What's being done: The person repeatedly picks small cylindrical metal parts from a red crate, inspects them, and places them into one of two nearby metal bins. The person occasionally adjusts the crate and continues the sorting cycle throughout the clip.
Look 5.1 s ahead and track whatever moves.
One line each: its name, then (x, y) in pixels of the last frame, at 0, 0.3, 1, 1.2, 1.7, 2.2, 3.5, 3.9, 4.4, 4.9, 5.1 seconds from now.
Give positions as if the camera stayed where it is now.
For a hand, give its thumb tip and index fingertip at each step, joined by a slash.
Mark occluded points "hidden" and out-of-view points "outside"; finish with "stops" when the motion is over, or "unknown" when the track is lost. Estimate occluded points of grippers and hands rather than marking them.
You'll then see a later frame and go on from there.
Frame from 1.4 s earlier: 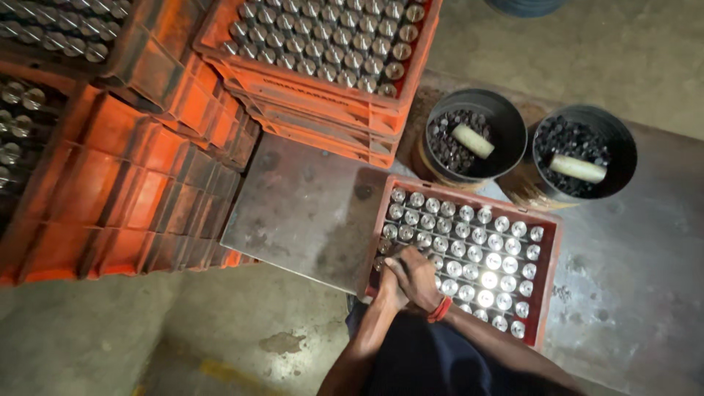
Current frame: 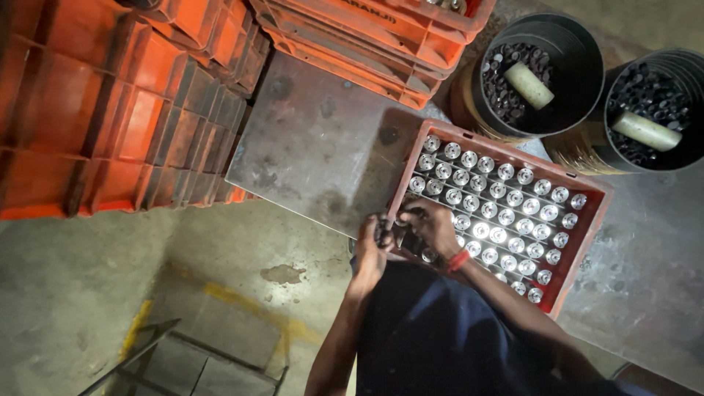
handful of small dark metal discs: (383, 232) (405, 235) (401, 214) (404, 213) (393, 217) (394, 212) (372, 209) (371, 216) (364, 226) (363, 230) (368, 232)
left hand: (372, 216)/(382, 216) (399, 213)/(402, 204) (400, 207)/(405, 200) (401, 205)/(401, 205) (389, 196)/(396, 197) (387, 195)/(391, 198) (362, 196)/(371, 199) (360, 199)/(370, 210) (354, 208)/(362, 219) (351, 214)/(362, 224) (360, 217)/(367, 217)
right hand: (406, 215)/(406, 208) (412, 223)/(411, 213) (415, 206)/(411, 196) (419, 207)/(419, 199) (418, 185)/(417, 177) (428, 159)/(429, 157) (435, 159)/(438, 159) (421, 219)/(398, 207) (418, 218)/(404, 211) (402, 226)/(404, 218) (399, 227)/(395, 214)

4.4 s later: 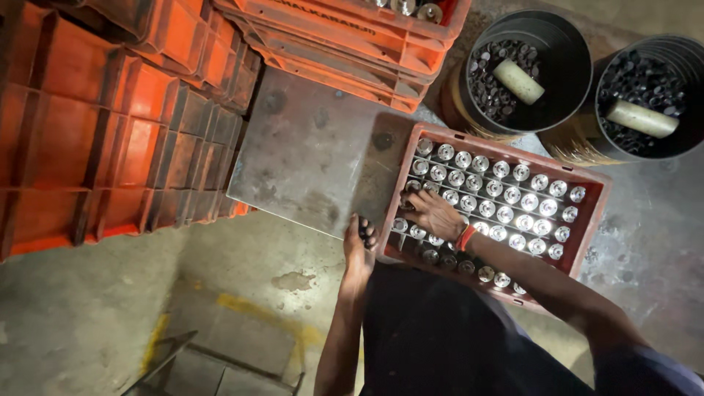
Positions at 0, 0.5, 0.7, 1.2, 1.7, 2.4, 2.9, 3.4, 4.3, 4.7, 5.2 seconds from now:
handful of small dark metal discs: (365, 231) (364, 236) (369, 237) (380, 246) (411, 255) (418, 252) (400, 258) (426, 258) stops
left hand: (354, 214)/(363, 225) (351, 220)/(362, 230) (360, 223)/(367, 222) (375, 226)/(383, 226) (409, 236)/(417, 239) (425, 253)/(424, 243) (400, 242)/(404, 246) (434, 254)/(436, 247) (425, 246)/(431, 247) (435, 248)/(442, 243) (429, 247)/(432, 248)
right hand: (418, 221)/(403, 214) (402, 230)/(403, 222) (399, 231)/(394, 218) (419, 235)/(417, 231) (436, 242)/(435, 232) (436, 259)/(431, 245) (431, 268)/(433, 260) (439, 264)/(436, 257) (461, 253)/(464, 246) (457, 248)/(459, 238) (466, 252)/(473, 249)

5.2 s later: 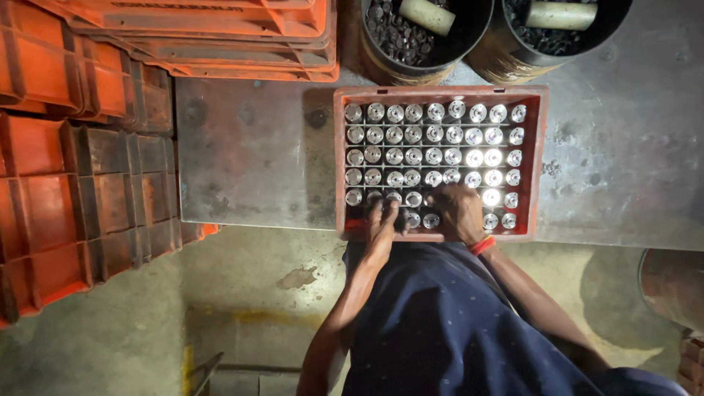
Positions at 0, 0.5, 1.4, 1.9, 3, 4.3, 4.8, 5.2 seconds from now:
handful of small dark metal discs: (396, 218) (407, 220) (375, 202) (361, 203) (359, 207) (365, 173) (363, 182) (361, 168)
left hand: (396, 205)/(399, 205) (411, 204)/(412, 202) (375, 187)/(372, 182) (355, 186)/(359, 185) (347, 194)/(355, 193) (363, 163)/(362, 154) (352, 165)/(358, 157) (361, 157)/(362, 153)
right hand: (431, 199)/(437, 194) (440, 216)/(440, 199) (398, 41)/(402, 37) (409, 16)/(409, 16) (391, 176)/(390, 167) (373, 166)/(371, 160) (375, 122)/(376, 119) (379, 158)/(375, 157)

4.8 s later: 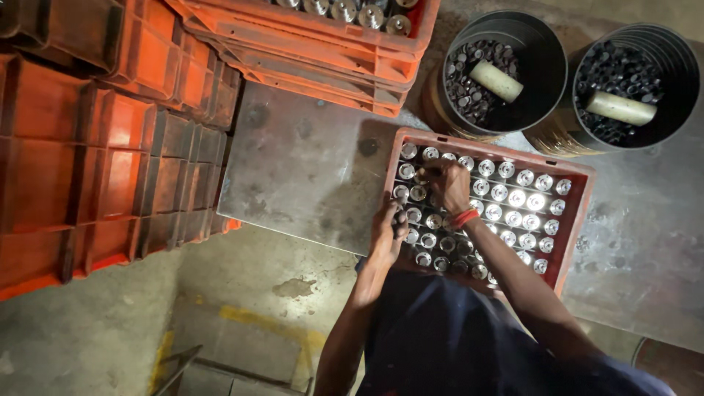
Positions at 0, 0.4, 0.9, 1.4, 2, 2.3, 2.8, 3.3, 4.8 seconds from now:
handful of small dark metal discs: (399, 220) (402, 207) (394, 218) (395, 218) (405, 232) (407, 231) (405, 228) (417, 218) (419, 225)
left hand: (393, 202)/(399, 196) (405, 197)/(405, 193) (387, 203)/(391, 204) (391, 200)/(397, 198) (402, 215)/(404, 215) (406, 213)/(412, 210) (400, 214)/(409, 214) (424, 214)/(421, 204) (415, 210)/(418, 199)
right hand: (423, 167)/(424, 164) (419, 200)/(415, 199) (444, 158)/(442, 155) (431, 148)/(436, 146) (441, 227)/(441, 220) (431, 217)/(432, 211) (440, 201)/(443, 199) (429, 222)/(423, 209) (432, 217)/(429, 207)

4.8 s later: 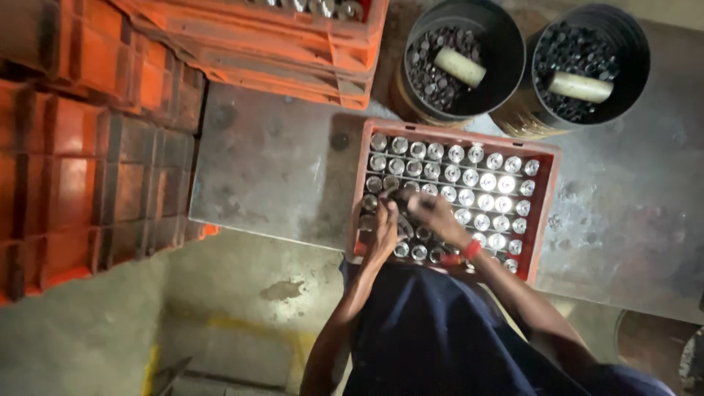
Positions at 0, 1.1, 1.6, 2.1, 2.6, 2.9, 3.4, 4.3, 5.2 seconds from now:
handful of small dark metal discs: (396, 215) (400, 229) (404, 215) (395, 224) (382, 220) (378, 221) (410, 215) (396, 217) (403, 237)
left hand: (390, 201)/(393, 189) (408, 219)/(409, 209) (410, 205)/(405, 196) (398, 207)/(398, 205) (382, 205)/(384, 207) (375, 204)/(381, 205) (409, 198)/(428, 195) (393, 201)/(400, 192) (402, 219)/(405, 220)
right hand: (406, 205)/(404, 196) (435, 199)/(437, 193) (418, 208)/(414, 201) (427, 164)/(431, 160) (419, 106)/(416, 85) (429, 88)/(434, 86) (409, 200)/(414, 203) (434, 150)/(435, 143) (439, 217)/(445, 212)

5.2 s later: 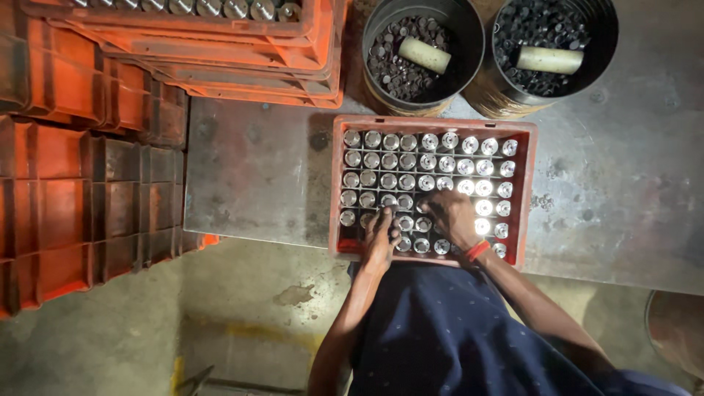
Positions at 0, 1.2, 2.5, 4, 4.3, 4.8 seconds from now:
handful of small dark metal discs: (391, 229) (406, 204) (393, 212) (407, 238) (395, 238) (344, 249)
left hand: (388, 211)/(392, 212) (409, 195)/(413, 190) (389, 195)/(392, 193) (411, 223)/(412, 220) (395, 222)/(398, 221) (341, 236)/(346, 233)
right hand: (424, 205)/(430, 200) (422, 197)/(417, 188) (434, 134)/(436, 128) (444, 231)/(444, 225) (445, 186)/(447, 178) (399, 96)/(407, 88)

